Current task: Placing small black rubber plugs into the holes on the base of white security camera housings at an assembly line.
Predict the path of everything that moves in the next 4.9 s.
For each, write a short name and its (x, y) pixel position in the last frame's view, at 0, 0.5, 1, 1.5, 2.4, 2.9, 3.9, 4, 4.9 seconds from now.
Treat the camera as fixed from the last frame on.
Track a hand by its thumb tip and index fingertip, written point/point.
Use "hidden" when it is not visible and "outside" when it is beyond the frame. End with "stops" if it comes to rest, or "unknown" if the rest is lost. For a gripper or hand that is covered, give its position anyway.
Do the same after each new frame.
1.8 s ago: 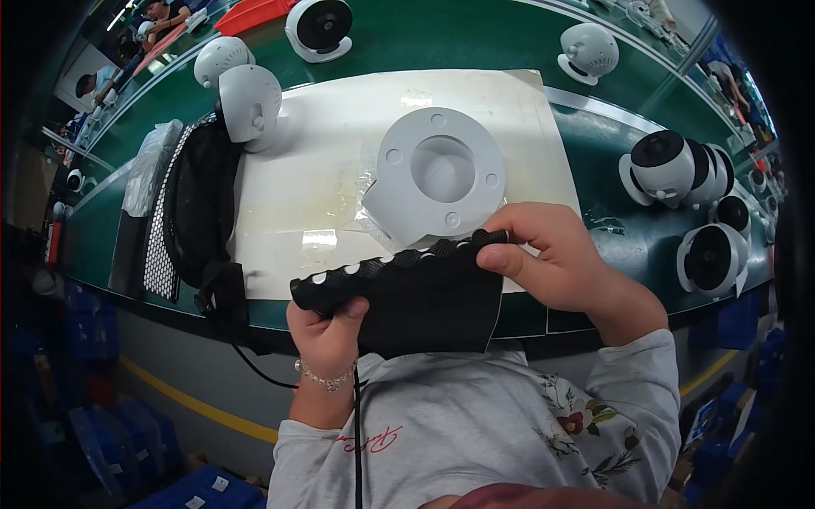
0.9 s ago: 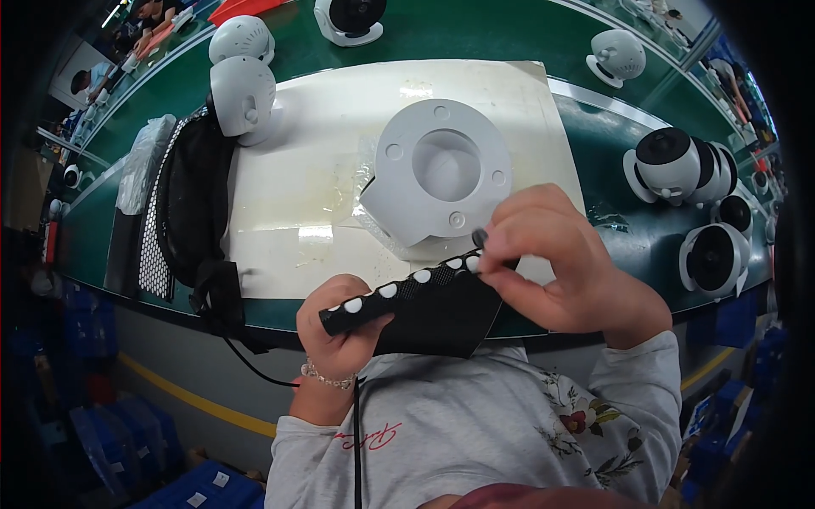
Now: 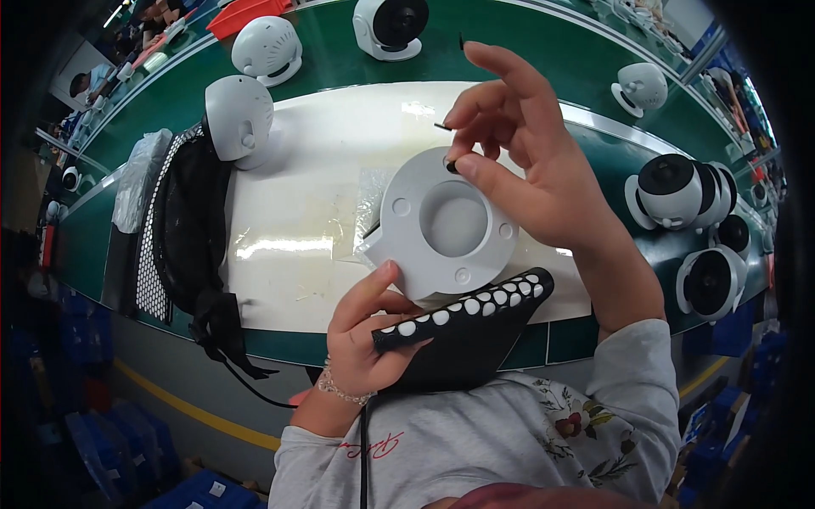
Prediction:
black sheet of rubber plugs: (465, 331) (464, 331) (460, 335) (457, 335) (451, 349) (454, 354) (466, 327) (467, 328) (466, 340)
white camera housing: (443, 223) (444, 223) (428, 231) (442, 225) (442, 226) (445, 230) (447, 225) (450, 224) (386, 27)
left hand: (425, 331)/(409, 320) (430, 328)/(419, 317) (430, 327)/(413, 319) (427, 324)/(422, 310) (426, 318)/(420, 303) (428, 325)/(422, 314) (422, 327)/(414, 319) (424, 327)/(416, 319) (401, 370)/(415, 344)
right hand: (474, 164)/(469, 50) (465, 192)/(434, 77) (430, 196)/(390, 100) (487, 253)/(487, 238) (471, 317)/(476, 298) (475, 324)/(481, 312) (513, 238)/(514, 226) (522, 255)/(524, 228) (403, 83)/(394, 76)

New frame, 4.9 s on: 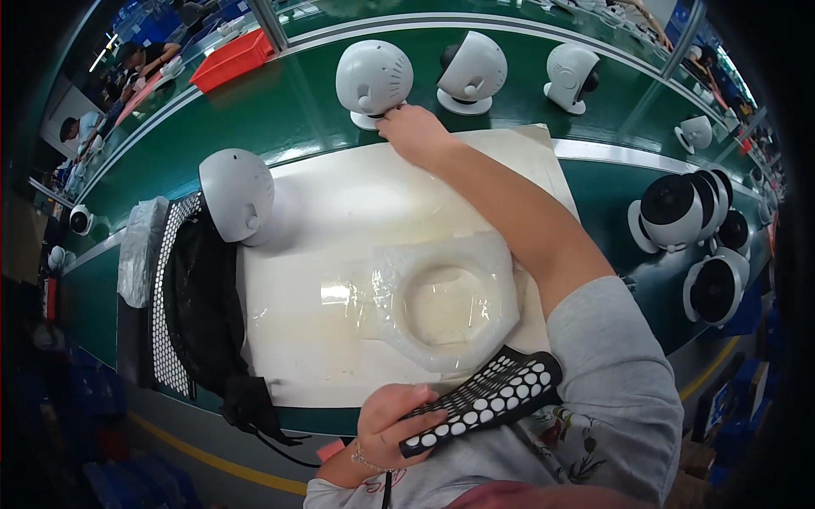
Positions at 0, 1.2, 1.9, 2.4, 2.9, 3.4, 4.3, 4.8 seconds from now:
black sheet of rubber plugs: (490, 397) (492, 395) (497, 393) (492, 390) (499, 392) (493, 389) (502, 398) (465, 398)
white camera housing: (374, 81) (637, 130) stops
white camera housing: (471, 73) (471, 73) (563, 83) (585, 126) (578, 100) (600, 159) (558, 256) (454, 341)
white camera housing: (572, 76) (579, 78) (607, 90) (609, 93) (618, 99) (639, 141) (643, 154) (643, 154)
left hand: (432, 430)/(444, 410) (436, 437)/(444, 409) (445, 419)/(439, 408) (445, 413)/(439, 397) (453, 424)/(442, 411) (446, 413)/(436, 397) (453, 414)/(447, 409) (424, 405)/(411, 400)
right hand: (395, 135)/(385, 128) (517, 97)/(542, 86) (558, 109)/(577, 107) (572, 149)/(589, 138) (572, 130)/(592, 123) (592, 185)/(605, 180) (626, 208)/(605, 183) (532, 364)/(536, 319)

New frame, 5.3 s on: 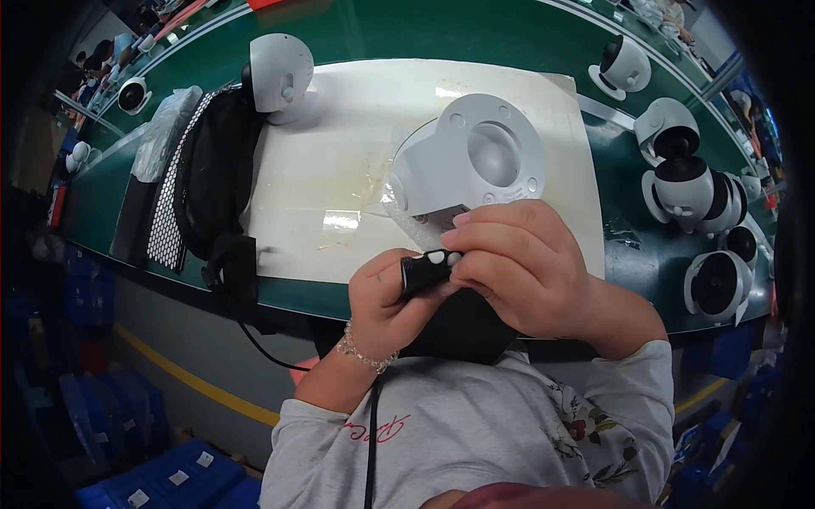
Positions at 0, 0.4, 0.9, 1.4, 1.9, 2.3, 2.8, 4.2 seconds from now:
black sheet of rubber plugs: (452, 309) (455, 317) (459, 305) (452, 307) (506, 280) (505, 282) (503, 283) (479, 297)
left hand: (451, 287)/(442, 271) (457, 294)/(453, 279) (451, 277)/(439, 261) (452, 281)/(437, 275) (460, 274)/(452, 253) (448, 289)/(444, 264) (454, 290)/(451, 261) (450, 273)/(436, 263)
right hand: (466, 275)/(471, 264) (462, 293)/(456, 276) (471, 273)/(471, 237) (470, 322)/(461, 293) (520, 120)/(521, 30) (522, 156)/(507, 72) (478, 147)/(463, 73) (502, 260)/(504, 232)

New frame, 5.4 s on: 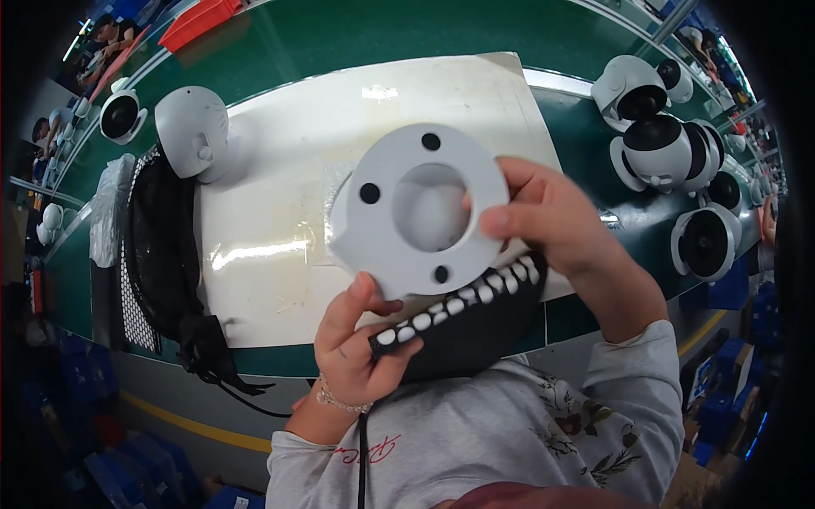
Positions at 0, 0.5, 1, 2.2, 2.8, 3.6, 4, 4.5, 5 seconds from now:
black sheet of rubber plugs: (469, 322) (488, 328) (474, 323) (443, 334) (445, 334) (436, 343) (438, 350) (428, 346) (450, 348)
white camera housing: (423, 210) (496, 4) (599, 57) stops
white camera housing: (652, 153) (652, 153) (655, 150) (412, 207) stops
left hand: (412, 332)/(399, 322) (423, 359)/(409, 343) (412, 353)/(399, 342) (405, 331)/(391, 316) (400, 328)/(373, 337) (410, 333)/(385, 333) (419, 345)/(397, 338) (420, 346)/(398, 341) (420, 357)/(393, 350)
right hand: (486, 217)/(459, 195) (483, 50)/(482, 40) (605, 179)/(624, 156) (490, 325)/(500, 287) (497, 296)/(507, 276) (472, 310)/(464, 325) (483, 377)/(468, 349) (470, 316)/(470, 359) (484, 325)/(516, 235)

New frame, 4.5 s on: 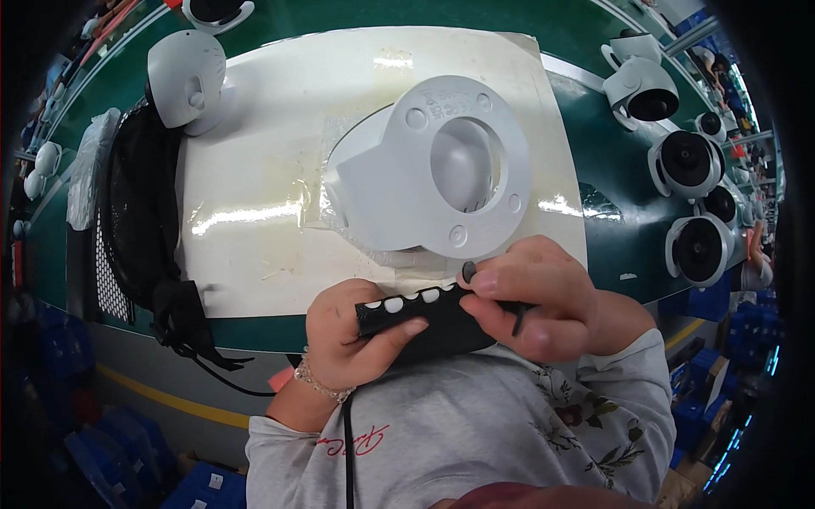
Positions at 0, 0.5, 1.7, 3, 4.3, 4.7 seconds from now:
black sheet of rubber plugs: (436, 321) (460, 324) (473, 317) (453, 315) (447, 314) (457, 312)
right hand: (481, 291)/(504, 334) (498, 301)/(560, 201) (510, 154)/(563, 69) (484, 238)/(488, 229) (502, 260)/(506, 253) (513, 231)/(517, 206)

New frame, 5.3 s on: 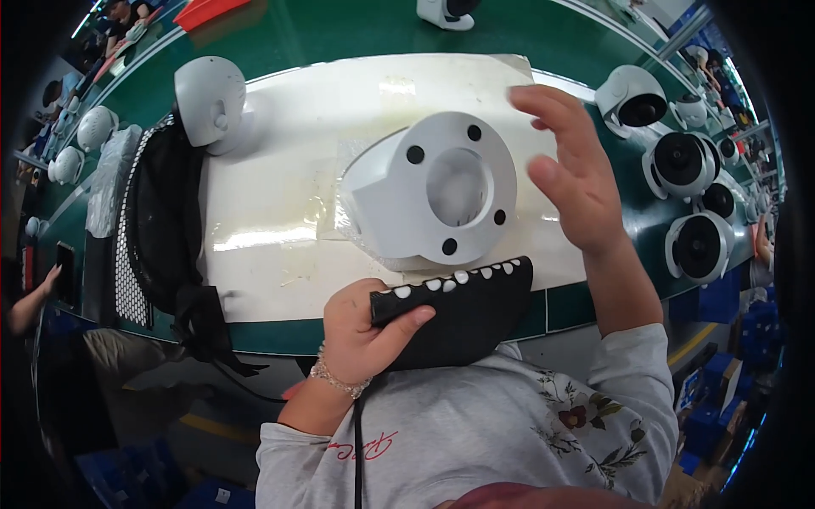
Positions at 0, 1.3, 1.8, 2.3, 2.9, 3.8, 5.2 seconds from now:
black sheet of rubber plugs: (461, 309) (465, 316) (469, 315) (455, 308) (452, 314) (433, 321) (448, 317)
white camera housing: (448, 11) (503, 6) (518, 32) (427, 201) (424, 194) stops
left hand: (427, 310)/(403, 315) (427, 341)/(402, 329) (430, 331)/(394, 325) (413, 312)/(392, 313) (416, 310)/(402, 286) (408, 309)/(403, 296) (420, 316)/(412, 307)
right hand: (531, 160)/(522, 92) (493, 44)/(509, 33) (526, 35)/(544, 12) (425, 181)/(365, 146) (504, 295)/(523, 237) (481, 302)/(496, 303) (451, 175)/(417, 120)

